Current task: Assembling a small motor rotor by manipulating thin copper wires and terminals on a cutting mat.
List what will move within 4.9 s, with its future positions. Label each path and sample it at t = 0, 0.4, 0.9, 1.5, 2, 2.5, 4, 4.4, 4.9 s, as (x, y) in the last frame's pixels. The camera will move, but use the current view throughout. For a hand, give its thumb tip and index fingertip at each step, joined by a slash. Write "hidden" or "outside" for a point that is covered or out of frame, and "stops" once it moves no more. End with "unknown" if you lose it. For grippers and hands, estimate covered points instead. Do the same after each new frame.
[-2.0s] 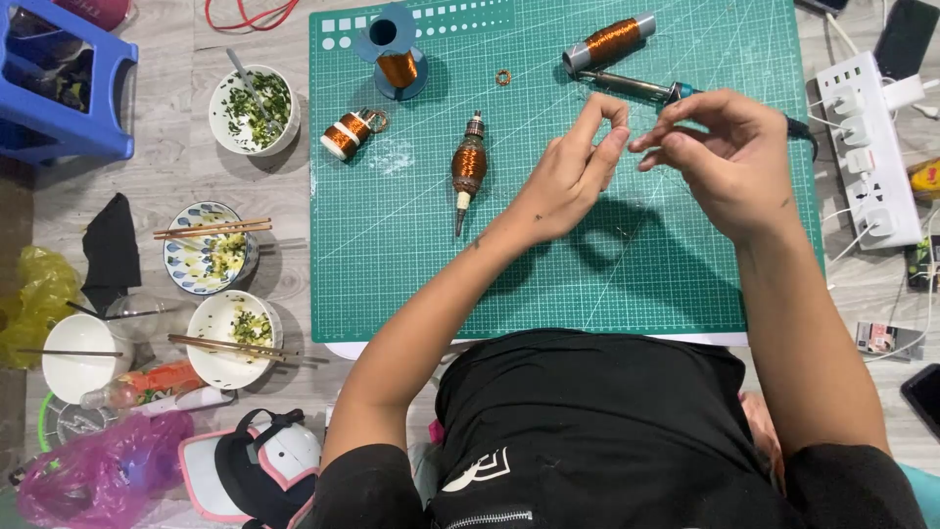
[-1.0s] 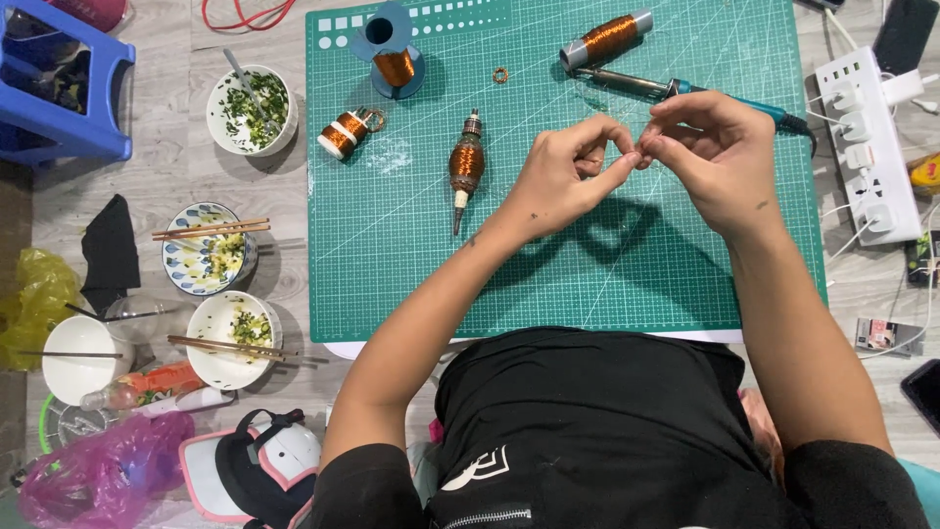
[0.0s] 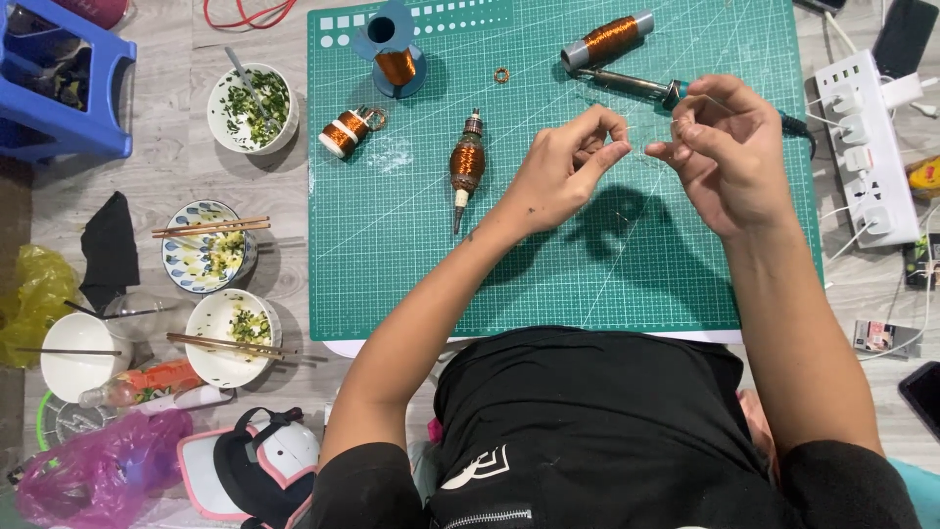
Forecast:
thin copper wire strand: (654, 150) (659, 150) (641, 150) (648, 146) (652, 145) (636, 147) (594, 168) (595, 171) (584, 175)
left hand: (625, 149)/(622, 152) (626, 149)/(625, 154) (621, 151)/(619, 150) (574, 191)/(588, 82) (565, 189)/(566, 156) (557, 173)/(550, 156) (561, 201)/(538, 181) (559, 192)/(540, 164) (540, 173)/(522, 150)
right hand: (678, 129)/(691, 93) (691, 119)/(703, 97) (660, 129)/(667, 122) (705, 90)/(695, 93) (729, 78)/(718, 80) (694, 103)/(710, 36) (630, 144)/(612, 146) (635, 186)/(622, 171) (645, 208)/(628, 205)

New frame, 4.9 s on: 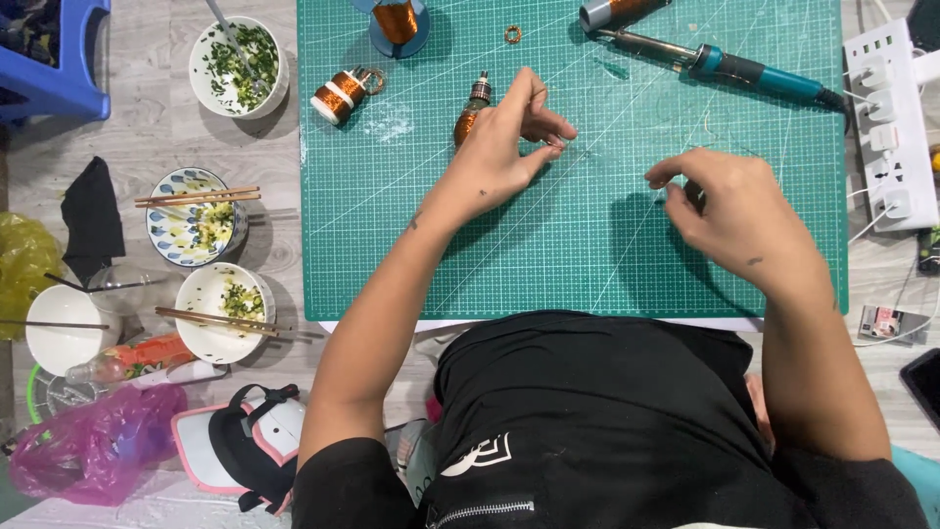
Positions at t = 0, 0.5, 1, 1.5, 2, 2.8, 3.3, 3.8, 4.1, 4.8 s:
thin copper wire strand: (605, 151) (588, 148) (583, 151) (587, 144) (597, 140) (604, 151) (612, 128) (645, 124) stops
left hand: (556, 148)/(538, 121) (556, 152)/(542, 124) (554, 156)/(557, 116) (563, 162)/(572, 140) (552, 149)/(563, 156) (566, 131)/(566, 130) (562, 122)/(563, 120) (556, 136)/(554, 131) (559, 134)/(560, 85) (558, 136)/(552, 92)
right hand: (669, 189)/(649, 185) (619, 178)/(601, 139) (603, 148)/(607, 147) (604, 147)/(606, 141) (626, 136)/(623, 128) (654, 179)/(645, 161) (662, 94)/(654, 74) (750, 18)/(731, 79) (792, 38)/(771, 92) (831, 40)/(788, 104)

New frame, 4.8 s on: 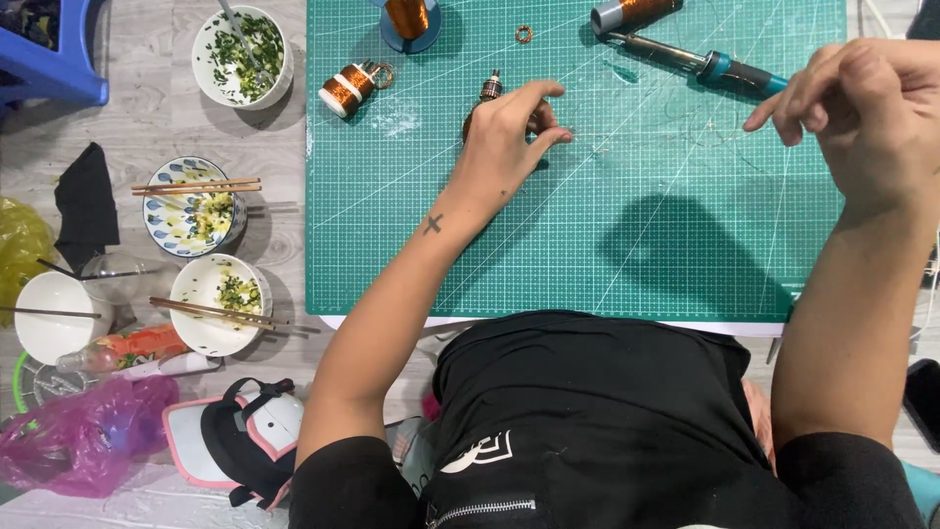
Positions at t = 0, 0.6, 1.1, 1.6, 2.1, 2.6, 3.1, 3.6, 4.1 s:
thin copper wire strand: (661, 132) (674, 125) (681, 121) (679, 124) (672, 119) (686, 135) (690, 129) stops
left hand: (568, 137)/(563, 93) (559, 129)/(601, 96) (582, 146)/(585, 146) stops
right hand: (843, 50)/(797, 112) (809, 60)/(781, 68) (795, 48)/(763, 60) (751, 160)/(808, 172) (750, 129)/(797, 6) (852, 92)/(901, 116) outside/(852, 71) (880, 138)/(861, 74) (939, 65)/(888, 42)

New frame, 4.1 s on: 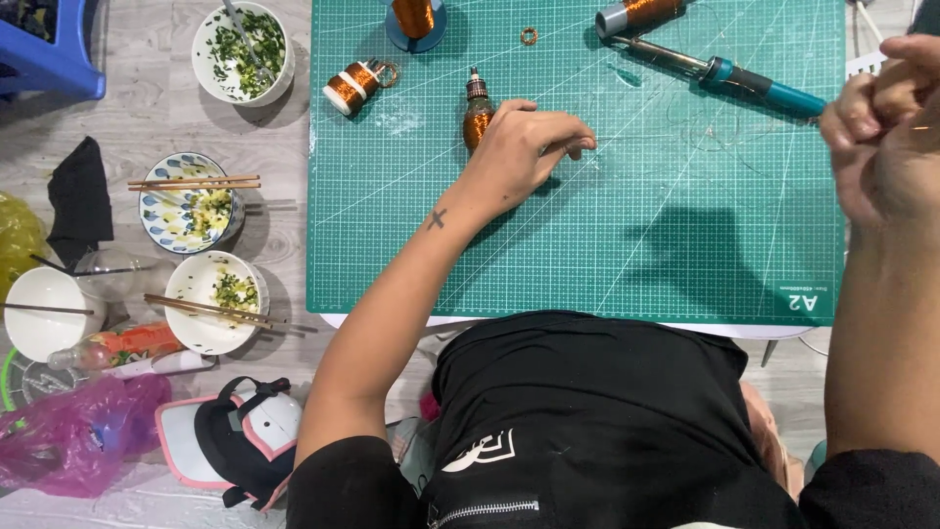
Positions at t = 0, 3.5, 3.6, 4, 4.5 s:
copper-wound motor rotor: (477, 126) (480, 115) (491, 106) (546, 117) (584, 116)
thin copper wire strand: (696, 129) hidden hidden hidden (632, 136)
left hand: (585, 149)/(590, 146) (507, 124)/(470, 116) (517, 119)/(481, 96) (572, 144)/(551, 92) (612, 147)/(582, 95)

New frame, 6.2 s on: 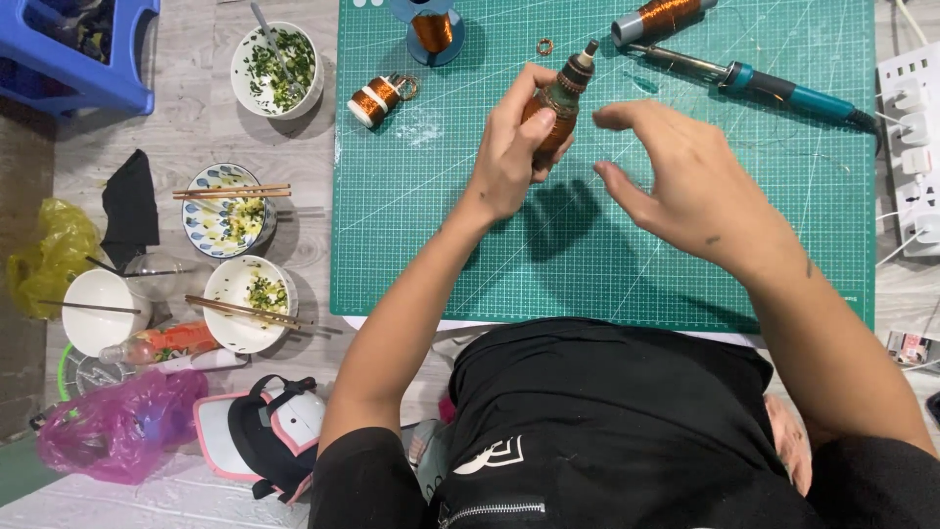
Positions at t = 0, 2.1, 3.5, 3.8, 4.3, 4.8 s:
copper-wound motor rotor: (549, 121) (493, 193) (580, 199) (592, 205) (629, 230) (669, 294)
thin copper wire strand: (602, 140) hidden (681, 217) (692, 210) (706, 167) (692, 131)
left hand: (552, 109)/(568, 100) (494, 211)/(508, 177) (590, 210)/(584, 190) (595, 220)/(591, 199) (620, 261)/(617, 217) (656, 273)/(642, 271)
right hand: (601, 170)/(600, 117) (872, 209)/(863, 141) (714, 236)/(705, 227) (733, 216)/(723, 217) (757, 153)/(743, 147) (699, 77)/(680, 93)

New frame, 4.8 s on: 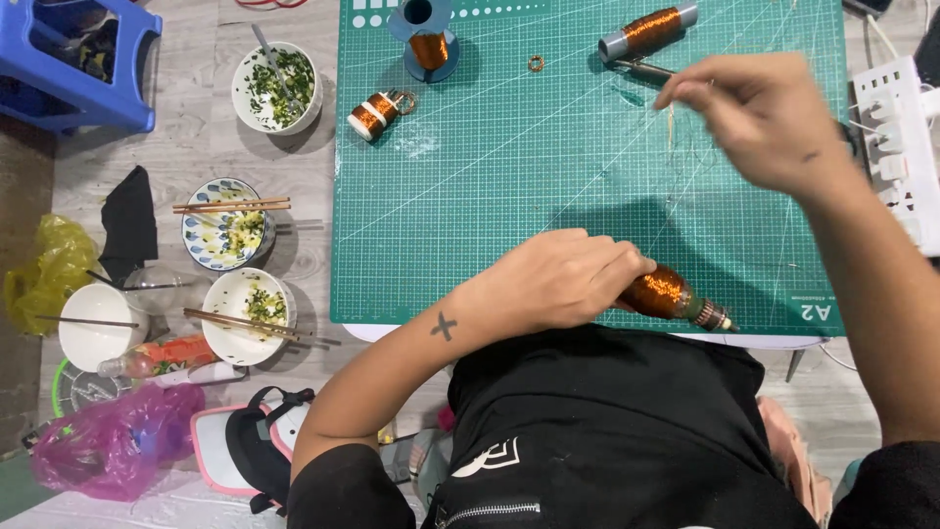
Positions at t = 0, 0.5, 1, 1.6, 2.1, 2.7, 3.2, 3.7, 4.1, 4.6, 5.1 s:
copper-wound motor rotor: (654, 291) (572, 162) (611, 226) (621, 226) (621, 250) (628, 241) (602, 181) (562, 106) (553, 105) (557, 98) (545, 78)
thin copper wire strand: (671, 140) (595, 230) (614, 200) (614, 200) (619, 200) (629, 213) (639, 197) (612, 161) (607, 136) (615, 130) (596, 112)
left hand: (641, 271)/(627, 270) (562, 176)/(551, 157) (597, 237)/(582, 207) (603, 231)/(588, 212) (600, 233)/(592, 234) (611, 226)/(598, 229) (603, 215)/(611, 152) (576, 140)/(575, 87) (565, 140)/(563, 82) (568, 132)/(570, 83) (554, 101)/(564, 75)
right hand: (676, 90)/(659, 104) (637, 282)/(611, 271) (629, 226)/(630, 242) (629, 214)/(622, 226) (634, 189)/(619, 198) (646, 194)/(633, 201) (647, 194)/(637, 212) (650, 162)/(630, 177) (630, 173)/(630, 134) (630, 123)/(644, 112) (603, 135)/(601, 111)

